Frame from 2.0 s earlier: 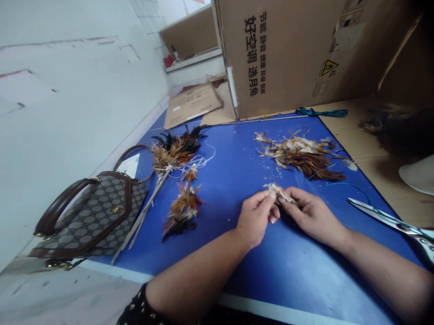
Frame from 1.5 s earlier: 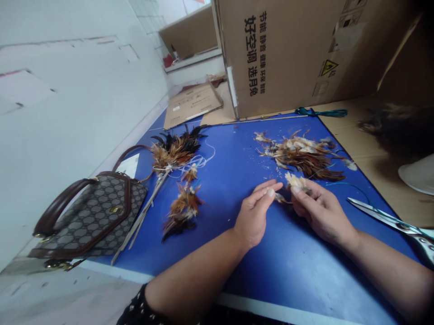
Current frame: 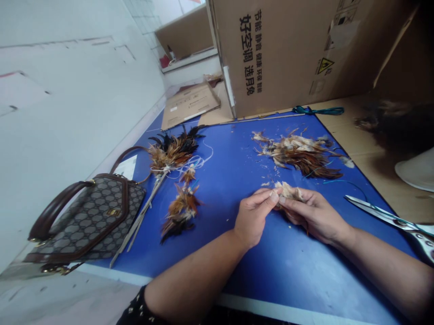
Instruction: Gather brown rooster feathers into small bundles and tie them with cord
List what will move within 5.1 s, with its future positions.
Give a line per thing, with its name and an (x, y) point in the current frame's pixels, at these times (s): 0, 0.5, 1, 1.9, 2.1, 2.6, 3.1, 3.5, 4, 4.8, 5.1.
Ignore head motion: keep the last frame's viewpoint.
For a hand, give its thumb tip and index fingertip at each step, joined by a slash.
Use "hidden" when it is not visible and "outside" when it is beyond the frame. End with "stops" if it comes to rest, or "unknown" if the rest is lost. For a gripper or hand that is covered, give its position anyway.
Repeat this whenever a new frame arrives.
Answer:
small bunch of brown and cream feathers: (286, 192) (281, 193) (278, 194) (279, 192) (280, 190) (276, 197) (276, 199) (277, 195) (275, 197) (279, 194) (277, 198)
left hand: (278, 197)/(282, 191) (270, 191)/(274, 195) (273, 192)/(279, 195) (256, 181)/(258, 183) (259, 183)/(261, 185) (271, 191)/(274, 191) (261, 185)/(262, 191) (269, 189)/(270, 195) (273, 193)/(277, 192) (258, 182)/(261, 185) (270, 191)/(277, 194)
right hand: (280, 199)/(279, 204) (282, 193)/(283, 205) (276, 200)/(278, 208) (281, 194)/(286, 206) (284, 192)/(288, 204) (278, 203)/(277, 211) (278, 202)/(286, 214) (280, 198)/(288, 210) (276, 202)/(282, 212) (282, 194)/(285, 205) (278, 197)/(284, 210)

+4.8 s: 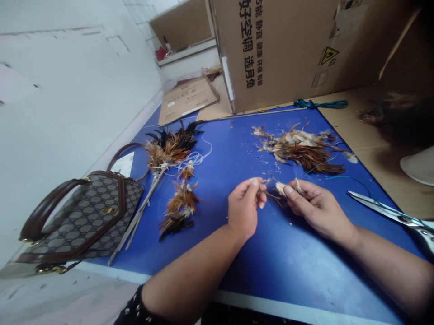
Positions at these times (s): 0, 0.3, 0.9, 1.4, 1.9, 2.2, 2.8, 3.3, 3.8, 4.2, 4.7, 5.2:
small bunch of brown and cream feathers: (281, 190) (278, 194) (278, 193) (285, 202) (288, 206) (289, 203) (291, 203) (292, 210) (292, 211) (291, 189) (286, 194) (284, 195)
left hand: (259, 179)/(262, 181) (271, 188)/(278, 190) (270, 186)/(275, 187) (281, 196)/(285, 197) (284, 199)/(293, 197) (280, 195)/(290, 192) (281, 196)/(289, 193) (290, 207)/(300, 206) (289, 206)/(291, 208) (261, 180)/(262, 181) (270, 185)/(272, 185) (275, 190)/(278, 191)
right hand: (284, 191)/(287, 202) (280, 194)/(286, 207) (279, 194)/(283, 205) (281, 202)/(278, 203) (284, 203)/(282, 207) (282, 205)/(278, 195) (287, 200)/(283, 193) (289, 208)/(288, 211) (288, 207)/(292, 212) (295, 192)/(299, 197) (285, 196)/(281, 189) (283, 196)/(281, 201)

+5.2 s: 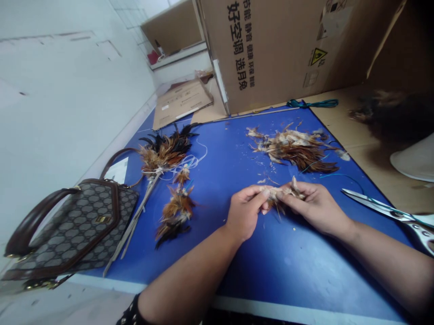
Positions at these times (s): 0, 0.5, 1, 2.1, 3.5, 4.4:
left hand: (270, 191)/(273, 192) (267, 189)/(268, 190) (269, 190)/(273, 193) (270, 189)/(273, 194) (270, 190)/(276, 199) (264, 189)/(269, 184)
right hand: (277, 197)/(276, 201) (285, 185)/(286, 192) (282, 188)/(284, 195) (283, 185)/(284, 192) (271, 198)/(273, 207) (273, 200)/(280, 209)

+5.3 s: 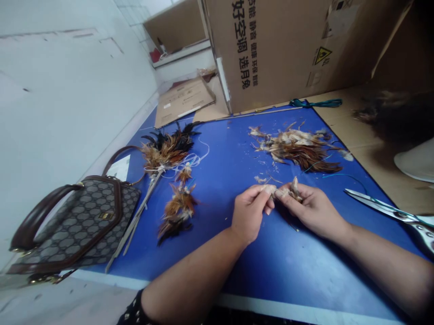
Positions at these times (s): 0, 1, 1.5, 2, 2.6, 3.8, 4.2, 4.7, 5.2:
small bunch of brown and cream feathers: (279, 192) (282, 197) (282, 201) (286, 200) (285, 189) (291, 195) (281, 201) (284, 195) (284, 193)
left hand: (271, 188)/(276, 193) (277, 192)/(283, 191) (277, 193)/(278, 192) (274, 190)/(274, 191) (269, 185)/(273, 185) (286, 202)/(285, 211) (281, 196)/(283, 206) (279, 193)/(281, 200) (277, 192)/(278, 200)
right hand: (276, 195)/(278, 205) (278, 200)/(273, 196) (279, 201)/(276, 195) (276, 201)/(280, 200) (281, 193)/(281, 191) (285, 198)/(280, 199) (284, 200)/(274, 196) (288, 200)/(277, 184) (285, 190)/(282, 190)

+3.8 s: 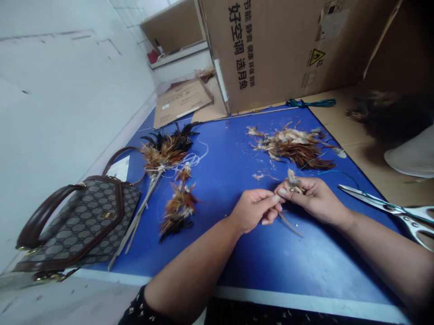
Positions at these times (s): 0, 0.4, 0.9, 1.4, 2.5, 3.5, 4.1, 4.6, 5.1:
small bunch of brown and cream feathers: (288, 190) (278, 196) (281, 191) (280, 189) (279, 187) (272, 191) (274, 193) (273, 194) (272, 197)
left hand: (282, 197)/(281, 206) (278, 191)/(280, 202) (276, 189)/(278, 196) (274, 188)/(275, 196) (260, 178)/(261, 182) (271, 185)/(274, 190) stops
right hand: (281, 193)/(277, 195) (280, 195)/(271, 192) (284, 195)/(274, 181) (281, 186)/(279, 186) (277, 190)/(279, 197) (273, 194)/(283, 203) (276, 193)/(280, 197) (274, 192)/(280, 198) (273, 195)/(271, 208)

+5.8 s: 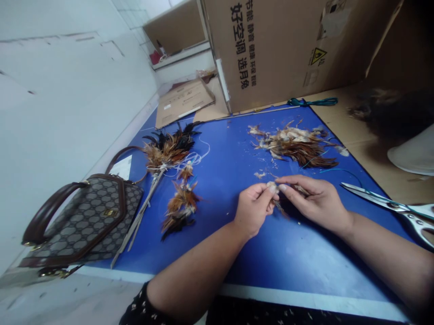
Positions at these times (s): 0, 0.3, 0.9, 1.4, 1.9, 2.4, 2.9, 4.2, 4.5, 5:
left hand: (276, 184)/(275, 195) (277, 186)/(275, 196) (281, 190)/(280, 200) (278, 187)/(277, 196) (277, 187)/(278, 191) (277, 185)/(277, 189) (281, 189)/(284, 196) (274, 183)/(273, 192) stops
right hand: (283, 188)/(277, 183) (282, 191)/(273, 187) (281, 188)/(277, 190) (282, 190)/(273, 182) (288, 181)/(273, 175) (282, 183)/(280, 172) (279, 191)/(273, 175) (276, 198)/(269, 181) (273, 197)/(277, 203) (274, 196)/(278, 200)

